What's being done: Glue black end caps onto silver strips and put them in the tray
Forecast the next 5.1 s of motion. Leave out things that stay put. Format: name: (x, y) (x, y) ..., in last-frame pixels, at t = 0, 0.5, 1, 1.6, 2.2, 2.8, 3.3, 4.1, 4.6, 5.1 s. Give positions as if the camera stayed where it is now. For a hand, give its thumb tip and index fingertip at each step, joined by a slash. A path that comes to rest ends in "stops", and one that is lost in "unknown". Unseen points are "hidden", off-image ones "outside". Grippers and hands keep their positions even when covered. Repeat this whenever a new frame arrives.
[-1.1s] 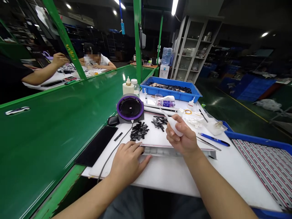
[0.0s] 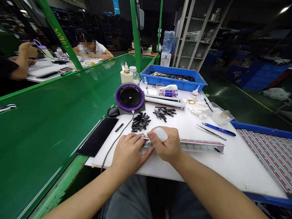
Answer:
silver strip with red stripe: (180, 145) (181, 145) (181, 145) (181, 145) (182, 145) (179, 145) (173, 143) stops
white glue squeeze bottle: (159, 134) (159, 134) (159, 133) (160, 133) (161, 133) (171, 129) (212, 107) (185, 111) stops
thin needle applicator: hidden hidden hidden hidden hidden hidden hidden hidden (226, 107) (255, 98)
right hand: (149, 133)/(152, 141) (149, 133)/(152, 141) (149, 133)/(152, 142) (150, 133)/(154, 142) (151, 132)/(155, 142) (163, 125)/(160, 132) (213, 107)/(207, 102) (201, 113)/(199, 105) (229, 106)/(229, 108) (273, 90)/(272, 99)

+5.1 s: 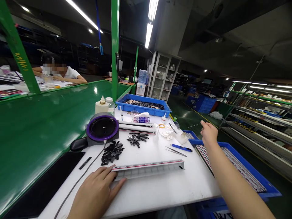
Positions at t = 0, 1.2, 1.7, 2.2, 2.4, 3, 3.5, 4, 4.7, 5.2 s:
silver strip with red stripe: (145, 168) (140, 179) (144, 177) (144, 175) (147, 174) (163, 161) (174, 156) (171, 157) (187, 137) (205, 134)
thin needle applicator: (195, 125) (117, 181) (117, 180) (170, 146) (192, 129) (187, 130) (189, 131) hidden hidden hidden
left hand: (123, 179)/(118, 174) (122, 180)/(117, 180) (122, 180)/(117, 177) (123, 180)/(116, 179) (123, 179)/(116, 179) (123, 179)/(117, 178) (124, 177)/(118, 175) (126, 174)/(115, 178) (126, 163)/(108, 151) (164, 147)/(163, 136)
right hand: (201, 120)/(203, 125) (125, 175)/(123, 180) (124, 175)/(122, 179) (177, 145)/(176, 147) (195, 126)/(195, 129) (189, 129)/(189, 128) (169, 175)/(160, 157) (166, 168)/(160, 160) (165, 160)/(163, 152) (189, 135)/(182, 133)

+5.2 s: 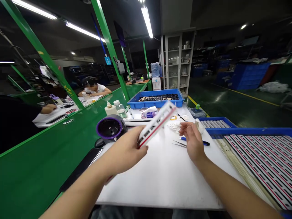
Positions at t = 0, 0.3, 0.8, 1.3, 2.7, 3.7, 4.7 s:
silver strip with red stripe: (144, 137) (147, 161) (145, 158) stops
black end cap: hidden hidden (144, 140) (160, 137) (167, 137) (173, 134) (178, 136)
left hand: (148, 146)/(151, 132) (145, 165)/(153, 159) (141, 139)/(146, 141) (157, 140)/(160, 133) (165, 133)/(161, 133) (175, 134)/(167, 134) (127, 142)/(129, 143)
right hand: (189, 127)/(181, 126) (178, 129)/(175, 130) (164, 145)/(164, 148) (168, 139)/(165, 136) (183, 145)/(183, 147) (176, 137)/(176, 141) (181, 136)/(179, 138)

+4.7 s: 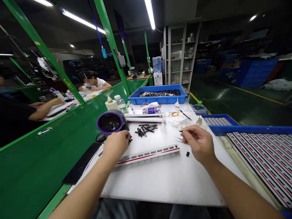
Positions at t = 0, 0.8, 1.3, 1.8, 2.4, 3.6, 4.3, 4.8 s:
silver strip with red stripe: (141, 157) (136, 158) (122, 165) (121, 163) (119, 165) (122, 154) stops
white glue squeeze bottle: (164, 128) (164, 128) (164, 128) (164, 128) (164, 128) (173, 137) (170, 137) (171, 136)
black end cap: (181, 132) (174, 148) (164, 151) (163, 148) (163, 150) (160, 145) stops
left hand: (128, 137)/(130, 139) (155, 153)/(161, 148) (145, 154)/(150, 147) (157, 159)/(161, 153) (156, 157)/(163, 153) (156, 150)/(160, 147) stops
right hand: (184, 133)/(182, 134) (177, 150)/(176, 153) (168, 152)/(167, 156) (166, 153)/(163, 155) (167, 131)/(168, 122) (165, 136)/(166, 141) (164, 134)/(168, 144) (164, 134)/(170, 145)

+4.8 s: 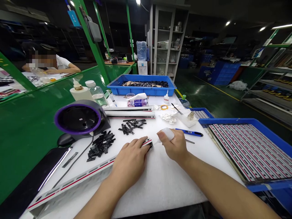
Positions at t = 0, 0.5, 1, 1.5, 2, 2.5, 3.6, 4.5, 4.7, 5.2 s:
white glue squeeze bottle: (166, 135) (166, 134) (166, 134) (167, 133) (188, 115) (157, 128) stops
thin needle applicator: hidden hidden hidden hidden hidden hidden (191, 110) (157, 141) (156, 139) (155, 140)
right hand: (158, 133)/(165, 145) (159, 132)/(167, 144) (160, 131)/(168, 144) (160, 132)/(166, 144) (188, 113)/(182, 113) (157, 131)/(157, 125) (192, 107)/(194, 112) (158, 130)/(163, 135) (156, 131)/(161, 135) (153, 133)/(157, 137)

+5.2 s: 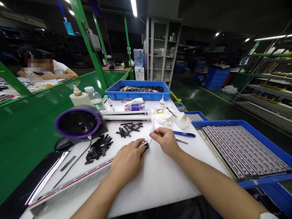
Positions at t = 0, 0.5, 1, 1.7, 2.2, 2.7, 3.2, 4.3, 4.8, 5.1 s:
silver strip with red stripe: (96, 175) (96, 174) (94, 172) (101, 169) (117, 158) (116, 157) (119, 162) (120, 165) (119, 165) (115, 164)
thin needle applicator: (151, 141) (196, 109) (187, 112) hidden hidden hidden hidden (188, 115) (188, 115) hidden
small black end cap: (176, 150) (176, 150) (176, 150) hidden hidden hidden (31, 212) hidden hidden hidden
left hand: (144, 151)/(148, 147) (143, 151)/(147, 147) (142, 148)/(146, 146) (141, 148)/(144, 144) (169, 155)/(177, 152) (172, 157)/(176, 160) (37, 214)/(35, 212) (63, 206)/(69, 192) (67, 204)/(67, 193) (71, 201)/(68, 192)
right hand: (149, 134)/(153, 138) (203, 104)/(203, 108) (187, 110)/(188, 110) (149, 145)/(144, 136) (158, 139)/(154, 132) (158, 141)/(154, 134) (159, 149)/(155, 145) (161, 152)/(158, 149) (162, 147)/(159, 143) (158, 131)/(158, 123)

